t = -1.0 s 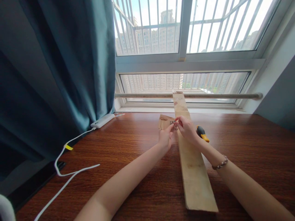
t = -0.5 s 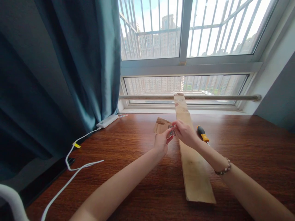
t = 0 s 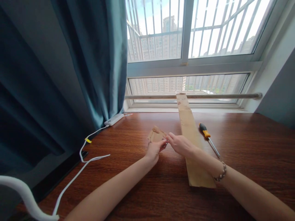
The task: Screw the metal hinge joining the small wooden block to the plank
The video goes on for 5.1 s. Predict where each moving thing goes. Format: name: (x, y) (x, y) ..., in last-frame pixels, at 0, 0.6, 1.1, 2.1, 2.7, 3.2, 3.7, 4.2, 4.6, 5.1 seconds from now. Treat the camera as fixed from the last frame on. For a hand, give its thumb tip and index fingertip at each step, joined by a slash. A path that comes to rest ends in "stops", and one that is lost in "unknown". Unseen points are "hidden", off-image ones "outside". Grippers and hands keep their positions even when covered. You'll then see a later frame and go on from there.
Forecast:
small wooden block with metal hinge: (157, 135) (159, 136) (159, 136) (137, 131) stops
small metal screws: hidden (179, 135) hidden hidden hidden hidden hidden (145, 133) stops
left hand: (168, 140)/(164, 137) (169, 140)/(165, 138) (167, 139)/(166, 139) (135, 133)/(136, 134) (134, 135)/(134, 135) (137, 134)/(135, 129) (141, 135)/(144, 132) (143, 137)/(145, 137) (144, 138)/(147, 134) (144, 137)/(147, 134)
right hand: (169, 141)/(168, 142) (177, 131)/(178, 133) (165, 140)/(169, 144) (141, 131)/(143, 132) (141, 132)/(143, 132) (145, 128)/(146, 129) unknown

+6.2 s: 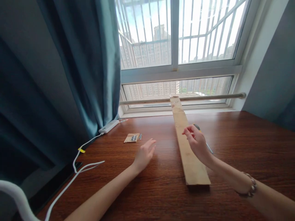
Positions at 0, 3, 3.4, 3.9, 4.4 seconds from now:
long wooden plank: (184, 139) (118, 123) (114, 131) stops
yellow and black screwdriver: (202, 135) (201, 134) (200, 134) (184, 139) (145, 132)
left hand: (155, 146)/(157, 142) (123, 128)/(123, 125) (175, 150)/(174, 154) (193, 144)/(189, 151) (147, 135)/(145, 141)
right hand: (185, 129)/(185, 134) (203, 143)/(208, 147) (205, 145)/(209, 152) (189, 160)/(195, 169) (186, 168)/(191, 174)

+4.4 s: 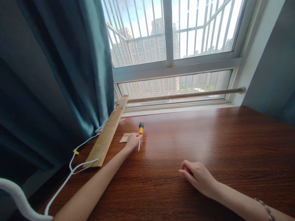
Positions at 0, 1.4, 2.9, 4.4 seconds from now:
left hand: (142, 135)/(140, 140) (139, 136)/(137, 139) (180, 193)/(178, 170) (189, 206)/(202, 193)
right hand: (179, 169)/(185, 174) (180, 168)/(184, 173) (176, 208)/(161, 202) outside/(161, 197)

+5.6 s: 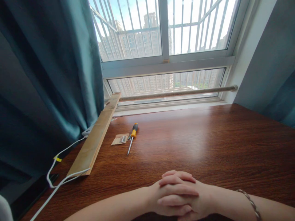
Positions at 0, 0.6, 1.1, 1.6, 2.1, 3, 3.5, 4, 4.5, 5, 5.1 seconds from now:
left hand: (190, 212)/(202, 196) (192, 211)/(203, 197) (191, 213)/(203, 197) (191, 212)/(202, 197) (191, 212)/(204, 196) (191, 212)/(203, 195) (193, 210)/(205, 197) (191, 212)/(203, 197) (192, 211)/(204, 201) (193, 211)/(205, 199) (193, 211)/(204, 198)

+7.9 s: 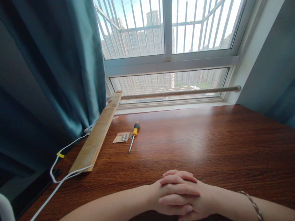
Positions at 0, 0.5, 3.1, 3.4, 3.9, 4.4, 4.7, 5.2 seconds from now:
left hand: (193, 213)/(206, 197) (193, 215)/(206, 197) (177, 176)/(184, 163) (173, 173)/(170, 148) (172, 183)/(183, 172) (167, 177)/(164, 165) (171, 182)/(171, 166) (171, 185)/(168, 168)
right hand: outside/(161, 204) outside/(161, 205) (160, 216)/(146, 193) (171, 182)/(168, 155) (170, 208)/(156, 198) (170, 209)/(156, 201) (171, 214)/(156, 200) (172, 215)/(156, 200)

